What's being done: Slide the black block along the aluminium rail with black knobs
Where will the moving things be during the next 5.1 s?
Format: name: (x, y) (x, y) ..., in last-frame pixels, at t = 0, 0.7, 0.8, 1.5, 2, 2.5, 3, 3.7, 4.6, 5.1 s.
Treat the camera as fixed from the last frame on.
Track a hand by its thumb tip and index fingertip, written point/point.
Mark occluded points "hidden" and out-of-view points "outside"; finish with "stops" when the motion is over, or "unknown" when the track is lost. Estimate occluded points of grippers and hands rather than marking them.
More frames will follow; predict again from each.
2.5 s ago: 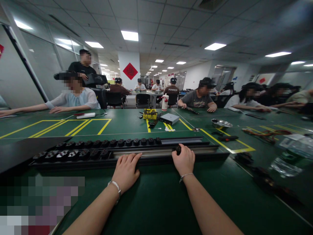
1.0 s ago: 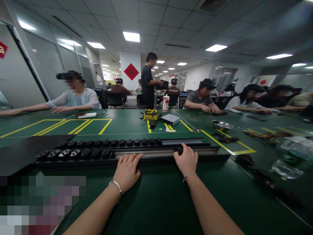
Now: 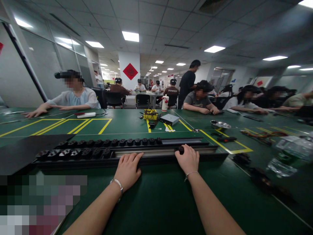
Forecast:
small black slider block: (181, 149) (182, 150) (182, 150) (183, 149) (184, 149) (185, 149) (185, 149) (187, 149) stops
right hand: (179, 151)/(182, 146) (180, 151)/(181, 146) (180, 151)/(181, 147) (181, 151)/(182, 146) (183, 151)/(183, 146) (184, 151)/(184, 146) (184, 151)/(184, 146) (185, 151)/(186, 145) stops

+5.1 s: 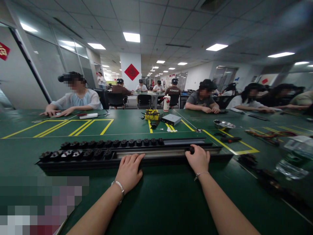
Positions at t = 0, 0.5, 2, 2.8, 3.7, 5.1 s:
small black slider block: (191, 150) (192, 150) (194, 149) (196, 150) (197, 150) (199, 150)
right hand: (190, 152)/(190, 146) (190, 152)/(191, 147) (193, 153)/(193, 145) (194, 152)/(195, 146) (195, 152)/(196, 145) (196, 152)/(199, 145)

